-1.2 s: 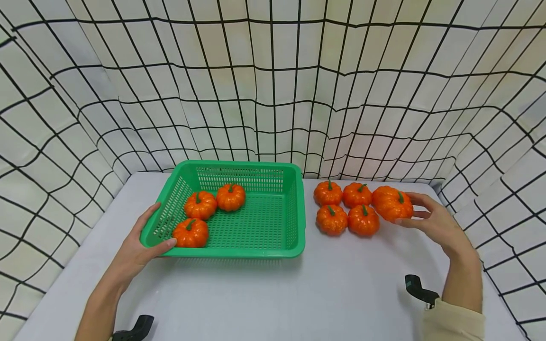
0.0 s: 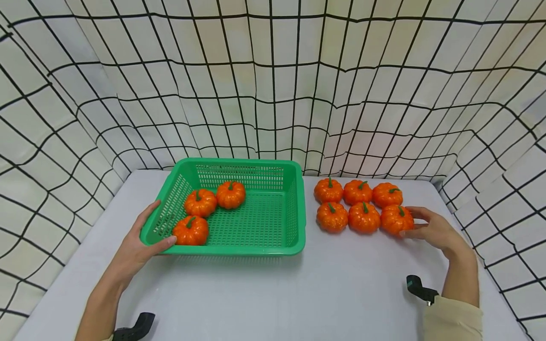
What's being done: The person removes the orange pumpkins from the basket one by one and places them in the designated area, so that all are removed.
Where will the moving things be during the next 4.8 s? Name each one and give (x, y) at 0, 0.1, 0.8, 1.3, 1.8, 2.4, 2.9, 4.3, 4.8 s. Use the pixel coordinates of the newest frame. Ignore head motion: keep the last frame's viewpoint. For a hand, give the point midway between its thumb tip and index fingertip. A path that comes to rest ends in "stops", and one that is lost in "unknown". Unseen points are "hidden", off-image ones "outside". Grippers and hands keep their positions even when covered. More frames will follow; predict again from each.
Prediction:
right hand: (390, 220) (390, 220) (394, 215) (393, 189) (369, 181) (322, 179) (292, 179) (241, 166) (225, 164)

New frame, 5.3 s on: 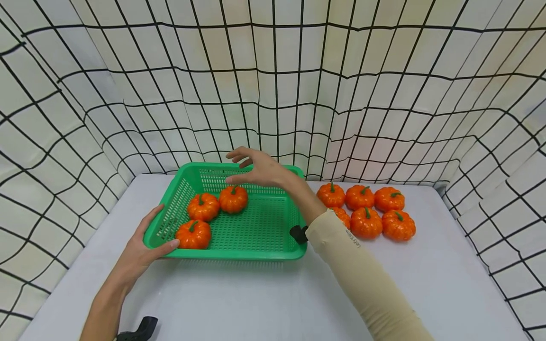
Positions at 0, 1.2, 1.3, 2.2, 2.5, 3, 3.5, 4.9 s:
orange toy pumpkin: (234, 199) (232, 200) (233, 200) (235, 204) (234, 208) (235, 211) (237, 212) (232, 182)
right hand: (217, 170) (213, 192) (215, 193) (227, 201) (227, 209) (228, 212) (225, 211) (221, 179)

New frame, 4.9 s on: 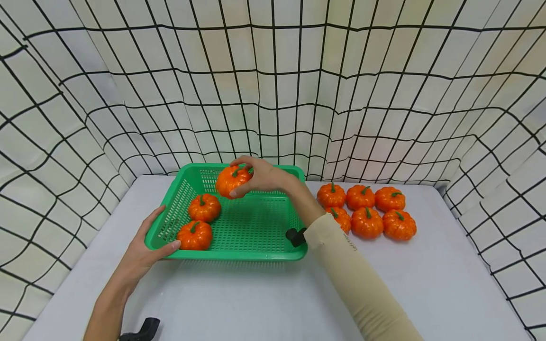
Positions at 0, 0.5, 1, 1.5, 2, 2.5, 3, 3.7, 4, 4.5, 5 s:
orange toy pumpkin: (233, 182) (240, 176) (250, 173) (264, 172) (282, 172) (302, 180) (324, 195) (335, 215) (340, 218) (344, 229) (345, 245)
right hand: (221, 180) (228, 172) (237, 170) (251, 168) (270, 167) (292, 175) (313, 191) (325, 209) (331, 213) (337, 228) (336, 243)

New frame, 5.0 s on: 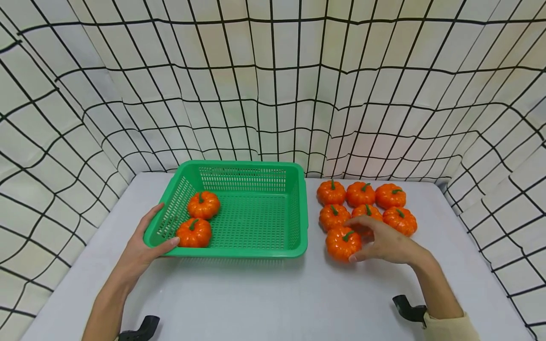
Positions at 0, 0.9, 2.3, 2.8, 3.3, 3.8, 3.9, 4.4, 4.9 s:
right hand: (336, 241) (337, 251) (335, 218) (306, 200) (274, 194) (253, 183) (250, 182) (238, 178) (225, 179)

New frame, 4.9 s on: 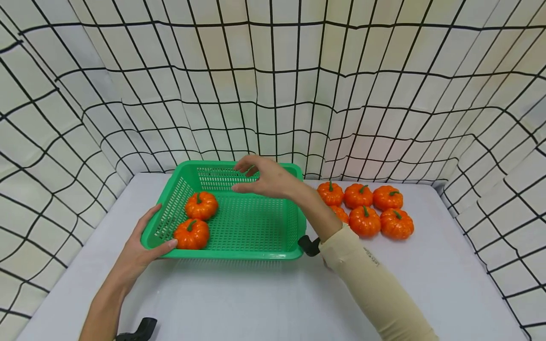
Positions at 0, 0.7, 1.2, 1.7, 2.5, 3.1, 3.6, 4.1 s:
orange toy pumpkin: (192, 234) (192, 234) (192, 234) (192, 234) (194, 236) (206, 238) (212, 236) (211, 211)
right hand: (224, 180) (209, 188) (201, 197) (193, 215) (191, 229) (199, 232) (206, 233) (205, 209)

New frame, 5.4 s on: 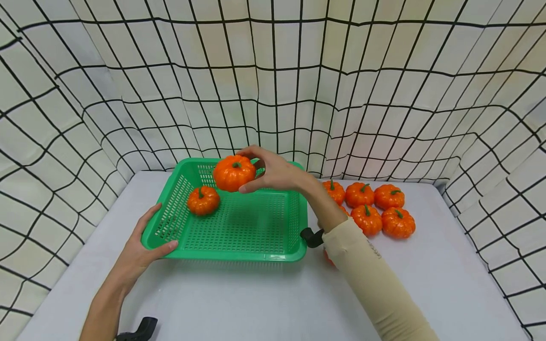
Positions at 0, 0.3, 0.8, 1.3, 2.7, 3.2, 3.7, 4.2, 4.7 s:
orange toy pumpkin: (234, 173) (242, 170) (263, 167) (283, 167) (341, 191) (363, 201) (376, 210) (381, 231) (380, 251)
right hand: (228, 173) (237, 170) (256, 166) (276, 166) (336, 189) (355, 200) (368, 207) (376, 230) (375, 247)

